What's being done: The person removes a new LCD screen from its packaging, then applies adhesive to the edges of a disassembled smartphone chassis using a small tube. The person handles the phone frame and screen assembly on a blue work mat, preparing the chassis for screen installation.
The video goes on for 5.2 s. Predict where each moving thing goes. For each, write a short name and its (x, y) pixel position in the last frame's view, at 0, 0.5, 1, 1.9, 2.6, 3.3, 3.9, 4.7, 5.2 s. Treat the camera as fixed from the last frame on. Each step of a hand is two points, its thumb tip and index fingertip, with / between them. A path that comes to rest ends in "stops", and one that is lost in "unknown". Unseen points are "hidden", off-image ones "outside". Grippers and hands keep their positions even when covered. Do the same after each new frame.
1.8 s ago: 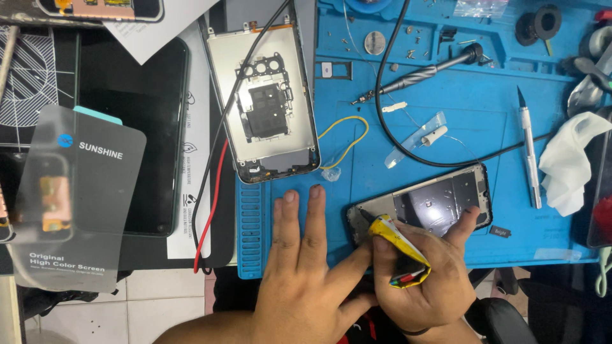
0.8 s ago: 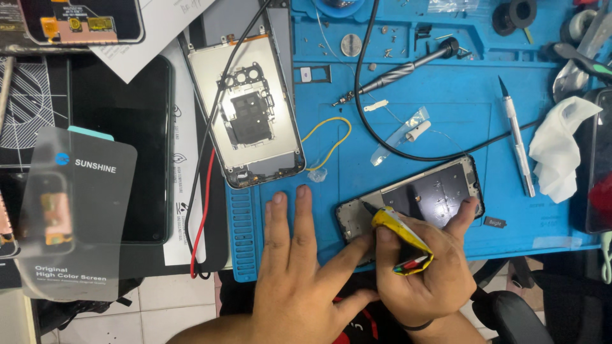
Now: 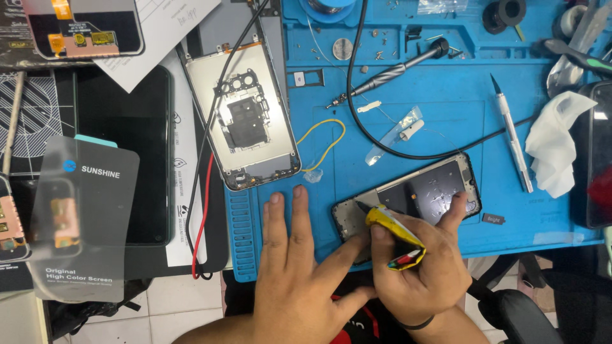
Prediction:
yellow glue tube: (397, 237) (408, 229) (420, 223) (428, 219) (437, 212) (453, 205) (465, 201) stops
phone chassis frame with black center: (407, 201) (406, 202) (403, 205) (401, 204) (398, 206) (395, 209) stops
left hand: (375, 295)/(364, 238) (377, 298)/(363, 238) (374, 298)/(362, 238) (375, 299)/(360, 240) (374, 296)/(357, 238) (372, 297)/(353, 240) stops
right hand: (383, 221)/(405, 220) (392, 217)/(413, 217) (404, 210)/(424, 212) (412, 207)/(431, 208) (421, 203)/(438, 201) (434, 196)/(453, 197) (446, 190)/(465, 192) (450, 188)/(468, 194) (447, 190)/(464, 198)

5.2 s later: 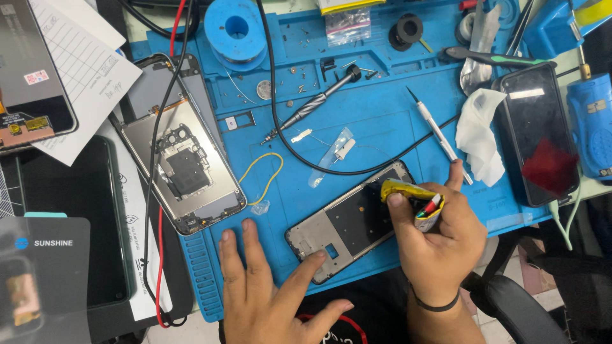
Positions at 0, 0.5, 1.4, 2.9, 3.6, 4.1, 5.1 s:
yellow glue tube: (416, 200) (429, 196) (436, 191) (444, 186) (450, 191) (517, 241) (218, 313)
left hand: (347, 306)/(317, 257) (350, 307)/(318, 256) (347, 308)/(315, 258) (347, 310)/(317, 258) (348, 309)/(317, 259) outside/(285, 295) (200, 307)/(207, 256)
right hand: (396, 194)/(412, 199) (407, 189)/(420, 192) (415, 184)/(430, 188) (424, 176)/(441, 183) (436, 181)/(453, 188) (572, 271)/(492, 227) (347, 141)/(341, 128)

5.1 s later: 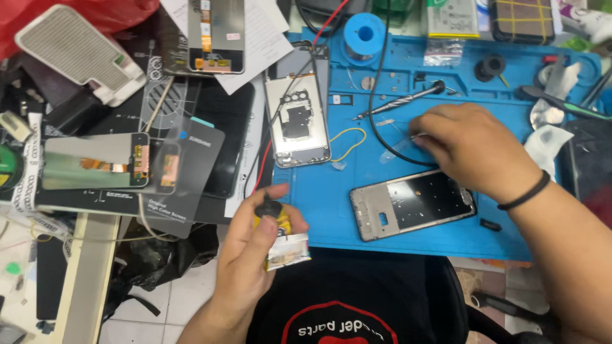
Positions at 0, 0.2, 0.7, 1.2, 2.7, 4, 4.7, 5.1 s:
yellow glue tube: (280, 234) (304, 237) (327, 254) (327, 256) (336, 253) (519, 81) (526, 83) (526, 83)
white glue tube cap: (419, 140) (430, 132) (386, 206) (388, 218) (386, 241) hidden hidden hidden
left hand: (271, 222)/(284, 192) (299, 223)/(316, 195) (349, 259)/(365, 213) (348, 258)/(372, 225) (366, 264)/(374, 218) (291, 242)/(287, 221) (276, 249)/(273, 226) (288, 253)/(285, 228)
right hand: (416, 140)/(414, 129) (431, 143)/(430, 129) (385, 219)/(373, 210) (388, 230)/(379, 218) (395, 253)/(386, 236) (517, 114)/(532, 108) (438, 153)/(428, 137) (449, 101)/(440, 100)

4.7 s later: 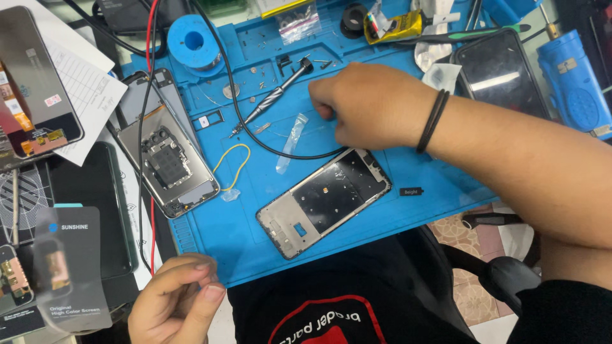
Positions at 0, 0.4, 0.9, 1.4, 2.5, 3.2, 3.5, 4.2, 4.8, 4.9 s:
new LCD screen with orange flex cable: (27, 84) (27, 84) (27, 84) (27, 84) (27, 84) (27, 84) (27, 84) (46, 77) (7, 57) outside
left hand: (219, 289)/(203, 270) (232, 289)/(216, 268) (203, 306)/(182, 293) (205, 320)/(178, 309) outside/(224, 317) (237, 297)/(208, 304) (247, 315)/(209, 314) (249, 317)/(225, 311) (227, 310)/(210, 303) (204, 311)/(183, 289)
right hand: (345, 128)/(330, 115) (333, 71)/(325, 72) (507, 215)/(491, 228) (346, 220)/(348, 211) (437, 203)/(443, 200) (392, 109)/(399, 104) (296, 168)/(285, 133) (46, 74)/(72, 26) outside outside

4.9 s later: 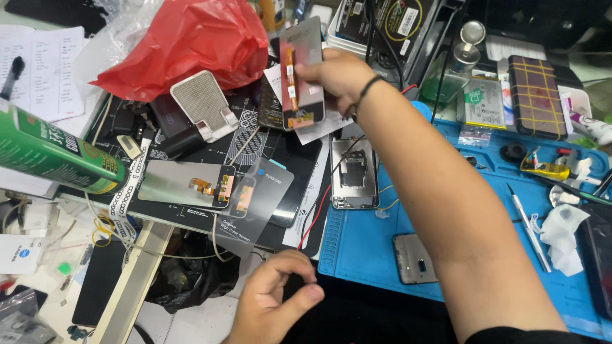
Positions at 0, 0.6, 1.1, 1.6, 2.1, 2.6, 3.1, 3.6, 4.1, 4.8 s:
new LCD screen with orange flex cable: (302, 74) (396, 275) (417, 296) (418, 288) (365, 275) (371, 239) (399, 227) (391, 228) (429, 244) outside
left hand: (319, 291)/(309, 266) (371, 249)/(410, 238) (400, 281)/(429, 274) (408, 278)/(433, 266) (338, 253)/(377, 245) (336, 220)/(386, 217) (360, 203)/(417, 203) (358, 208)/(416, 208) (412, 255)/(396, 217) (485, 292)/(481, 253)
right hand: (289, 64)/(286, 62) (438, 245)/(447, 225) (441, 279)/(435, 230) (447, 247)/(448, 218) (553, 254)/(549, 244) (575, 226)/(598, 233) (438, 314)/(432, 271) (416, 315)/(414, 281) (486, 318)/(438, 281) outside/(470, 313)

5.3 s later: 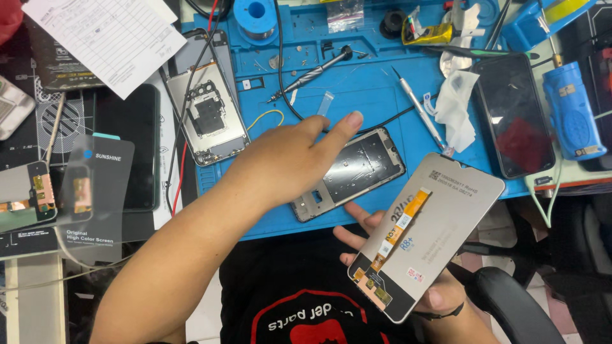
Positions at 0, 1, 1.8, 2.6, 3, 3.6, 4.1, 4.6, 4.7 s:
phone chassis frame with black center: (348, 174) (262, 194) (248, 189) (275, 217) (277, 219) (274, 227) (280, 232) (281, 230) (272, 237)
new LCD screen with orange flex cable: (426, 237) (446, 193) (350, 209) (311, 211) (312, 213) (306, 221) (310, 224) (316, 221) (305, 216)
left hand: (356, 120)/(325, 136) (248, 227)/(261, 138) (269, 249)/(233, 152) (304, 270)/(271, 171) (307, 270)/(272, 179) (306, 278)/(278, 187) (311, 283)/(294, 192) (321, 286)/(302, 187) (313, 273)/(283, 174)
right hand: (429, 293)/(376, 210) (428, 279)/(389, 191) (364, 274)/(352, 190) (341, 275)/(327, 204) (337, 275)/(323, 206) (333, 283)/(318, 215) (337, 288)/(323, 222) (349, 294)/(324, 216) (346, 289)/(319, 212)

